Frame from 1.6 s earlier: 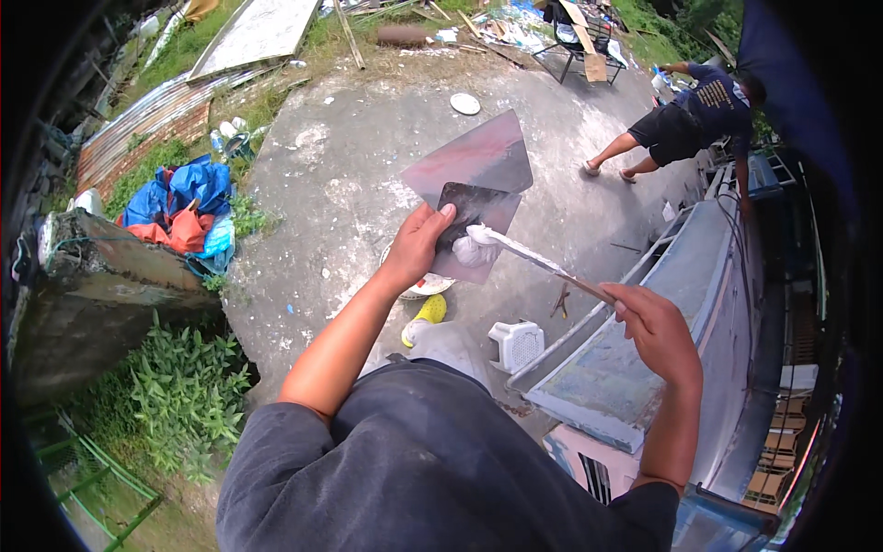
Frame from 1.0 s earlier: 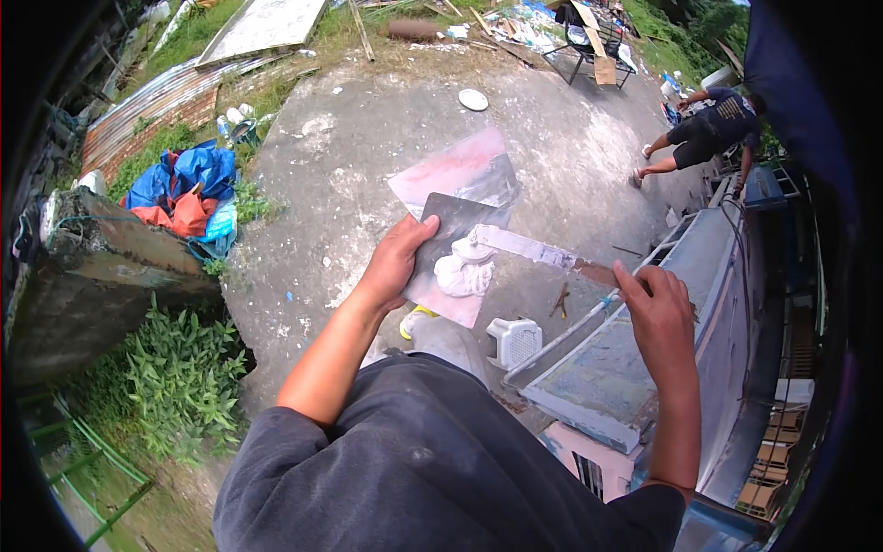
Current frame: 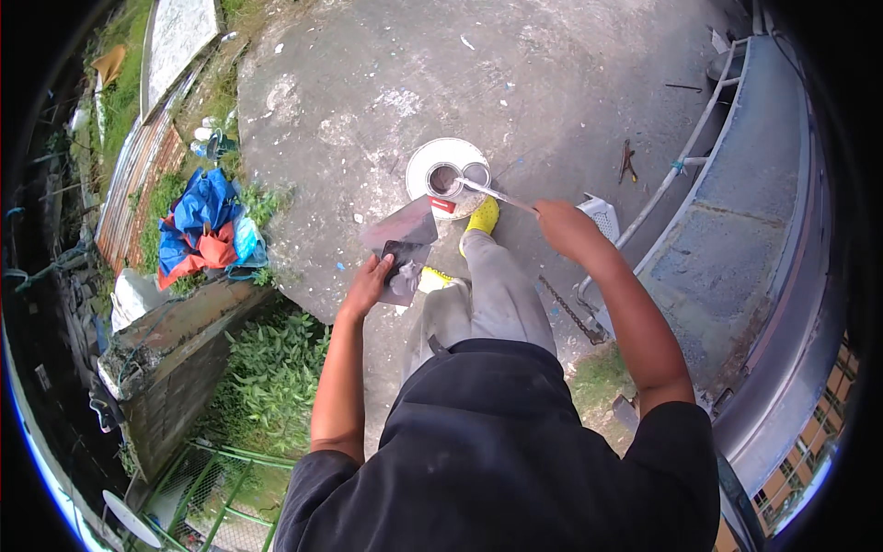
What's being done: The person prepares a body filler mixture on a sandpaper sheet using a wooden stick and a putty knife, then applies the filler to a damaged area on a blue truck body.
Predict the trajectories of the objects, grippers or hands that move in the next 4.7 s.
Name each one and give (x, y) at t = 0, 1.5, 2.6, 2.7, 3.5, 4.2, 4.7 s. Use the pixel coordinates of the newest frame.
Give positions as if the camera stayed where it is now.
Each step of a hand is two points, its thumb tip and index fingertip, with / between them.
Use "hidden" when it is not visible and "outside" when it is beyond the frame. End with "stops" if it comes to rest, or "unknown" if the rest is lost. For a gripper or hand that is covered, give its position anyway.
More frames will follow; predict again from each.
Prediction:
pair of flat metal filler spreader sheets: (403, 246) (463, 227) (469, 221) (470, 221) (461, 231) (464, 227) (465, 239)
wooden mixing stick: (508, 199) hidden (447, 183) (448, 183) (448, 186) (444, 182) (437, 187)
left hand: (392, 258)/(392, 265) (447, 236)/(448, 240) (453, 232)/(455, 232) stops
right hand: (544, 217)/(542, 216) (456, 182)/(454, 180) (474, 182)/(472, 186) (473, 184)/(471, 188) (470, 197)/(468, 201) (456, 194)/(457, 198) (448, 209)/(450, 207)

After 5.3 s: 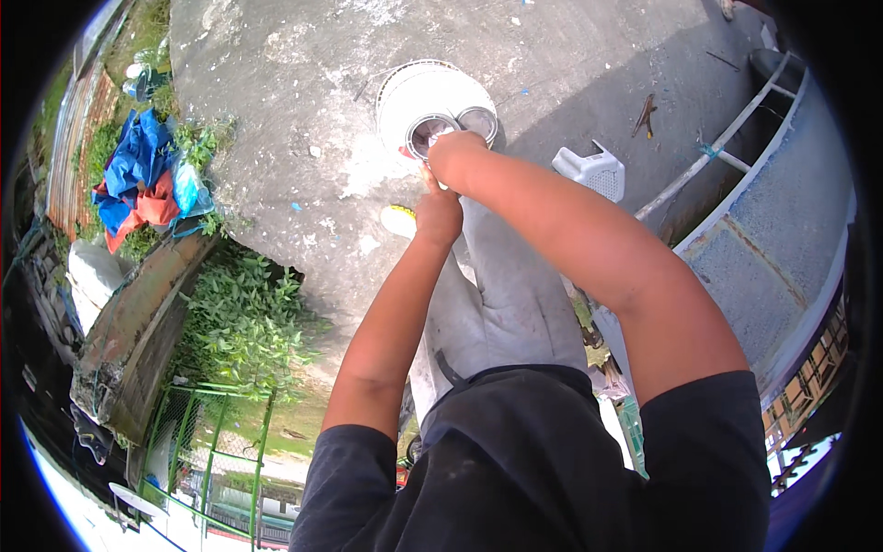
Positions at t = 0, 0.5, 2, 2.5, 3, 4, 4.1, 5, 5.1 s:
pair of flat metal filler spreader sheets: hidden hidden outside outside (344, 536) (314, 306) (342, 291) (446, 208) (447, 208)
wooden mixing stick: (433, 141) (456, 147) outside outside outside (536, 294) (522, 290) (458, 178) (452, 179)
left hand: (449, 203)/(455, 184) (454, 199)/(454, 193) outside/(340, 551) outside/(327, 540) (310, 536)/(332, 519) (301, 322)/(316, 305) (326, 304)/(338, 299) (426, 214)/(420, 212) (424, 214)/(419, 212)
right hand: (456, 177)/(453, 167) (500, 158)/(497, 155) outside outside outside (550, 337)/(545, 318) (535, 315)/(523, 305) (463, 180)/(470, 185) (455, 178)/(457, 184)

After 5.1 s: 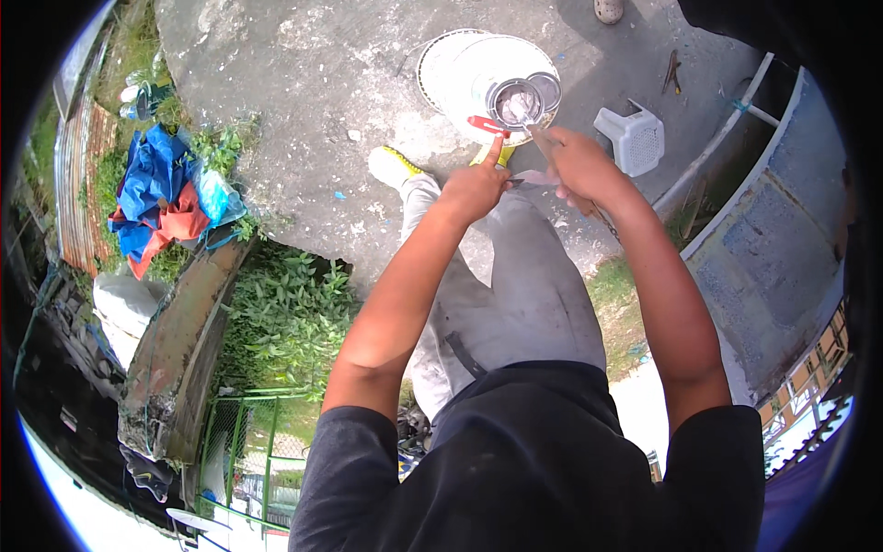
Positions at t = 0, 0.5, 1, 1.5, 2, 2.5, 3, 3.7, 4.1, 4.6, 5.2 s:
pair of flat metal filler spreader sheets: (530, 178) (519, 175) (485, 181) (454, 186) (466, 187) (465, 187) (491, 185) (533, 183) (433, 212) outside hidden
wooden mixing stick: (545, 148) (532, 136) (539, 128) (524, 122) (515, 119) (521, 132) (549, 140) (612, 178) (738, 299) (776, 471) (752, 550)
left hand: (508, 186)/(500, 185) (496, 178)/(494, 174) (495, 175)/(494, 175) (504, 174)/(509, 162) (507, 174)/(503, 158) (509, 177)/(504, 167) (509, 179)/(503, 172) (508, 196)/(502, 195) (417, 224)/(429, 225) outside/(410, 548) unknown
right hand: (552, 147)/(548, 153) (546, 158)/(545, 142) (546, 168)/(551, 154) (531, 153)/(537, 142) (514, 142)/(527, 149) (532, 144)/(523, 145) (542, 131)/(533, 132) (635, 187)/(609, 164) (751, 350)/(745, 285) (756, 490)/(776, 480) unknown

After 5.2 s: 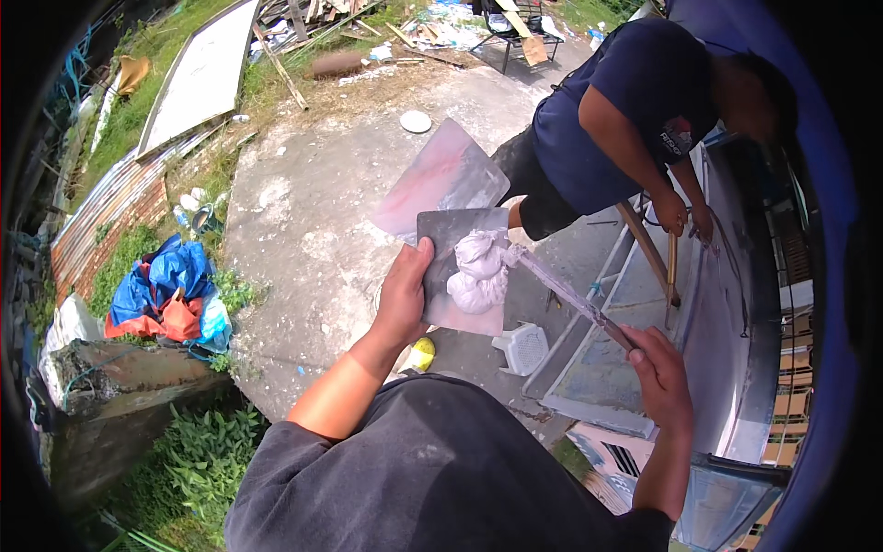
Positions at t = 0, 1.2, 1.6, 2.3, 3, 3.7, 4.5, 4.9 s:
pair of flat metal filler spreader sheets: (453, 228) (438, 272) (459, 264) (482, 270) (359, 257) (358, 296) (387, 278) (393, 280)
wooden mixing stick: (590, 312) (599, 317) (598, 317) (546, 309) (570, 319) (461, 331) (435, 304) (442, 326)
left hand: (423, 237)/(446, 240) (411, 272)/(448, 276) (437, 285)/(437, 308) (478, 294)/(467, 304) (349, 264)/(361, 257) (350, 297)/(361, 293) (381, 277)/(391, 275) (389, 279)/(397, 278)
right hand: (633, 354)/(625, 328) (674, 359)/(646, 325) (679, 356)/(648, 325) (611, 352)/(604, 327) (606, 351)/(596, 324) (474, 347)/(466, 346) (443, 302)/(433, 299) (435, 317)/(439, 313)

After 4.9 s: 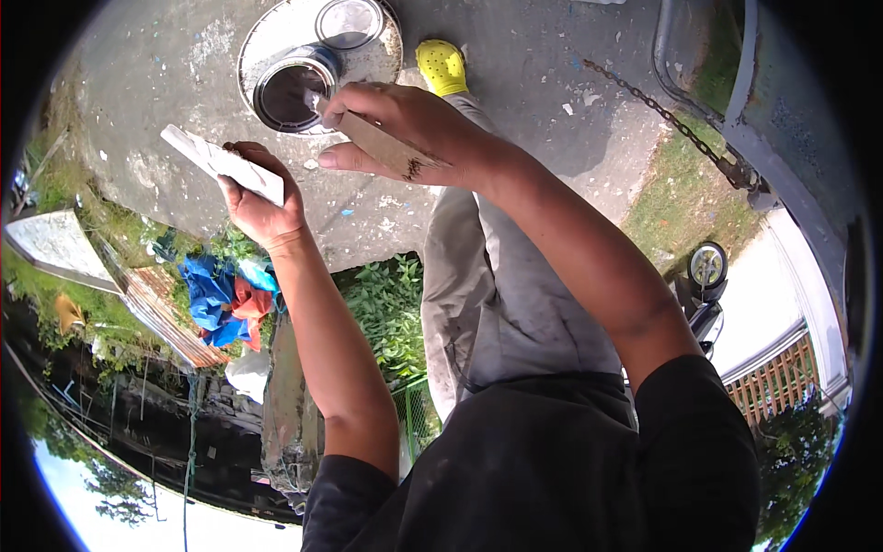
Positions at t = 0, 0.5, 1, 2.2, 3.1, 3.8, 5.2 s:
pair of flat metal filler spreader sheets: (223, 164) (229, 146) (237, 137) (248, 132) (249, 130) (223, 181) outside
wooden mixing stick: (375, 141) (433, 137) (391, 104) (387, 111) (365, 92) (405, 41) hidden
left hand: (218, 177)/(224, 153) (224, 154)/(229, 128) (226, 152)/(235, 118) (228, 153)/(239, 114) (230, 153)/(240, 115) (214, 209)/(220, 175) outside
right hand: (332, 160)/(336, 119) (371, 134)/(360, 108) (333, 114)/(332, 93) (331, 112)/(334, 88) (315, 105)/(323, 96) (407, 32)/(387, 28) unknown

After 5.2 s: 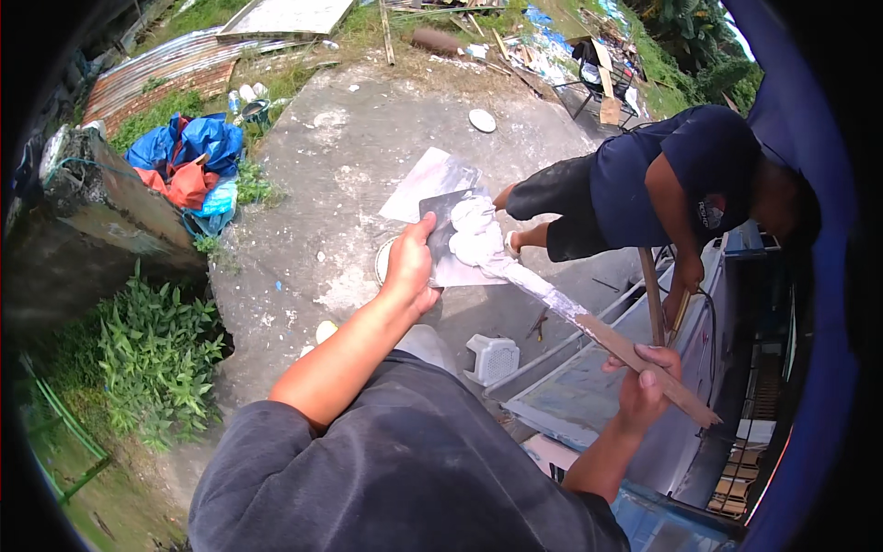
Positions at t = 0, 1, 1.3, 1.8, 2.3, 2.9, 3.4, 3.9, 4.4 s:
pair of flat metal filler spreader sheets: (450, 221) (370, 253) (389, 265) (403, 256) (405, 258) (409, 258) stops
wooden mixing stick: (602, 333) (494, 288) (460, 288) (449, 291) (448, 283) (442, 280) (444, 282) (452, 279) (457, 273)
left hand: (430, 214)/(450, 213) (358, 253)/(375, 251) (380, 263)/(394, 261) (396, 250)/(413, 247) (399, 253)/(414, 249) (399, 253)/(415, 249) (402, 254)/(419, 249) (403, 255)/(413, 255) (405, 254)/(415, 255)
right hand: (647, 375)/(643, 348) (492, 292)/(497, 282) (452, 285)/(460, 275) (439, 283)/(450, 273) (438, 269)/(447, 263) (436, 274)/(441, 266) (438, 273)/(444, 270) (444, 266)/(447, 272) (449, 262)/(452, 263)

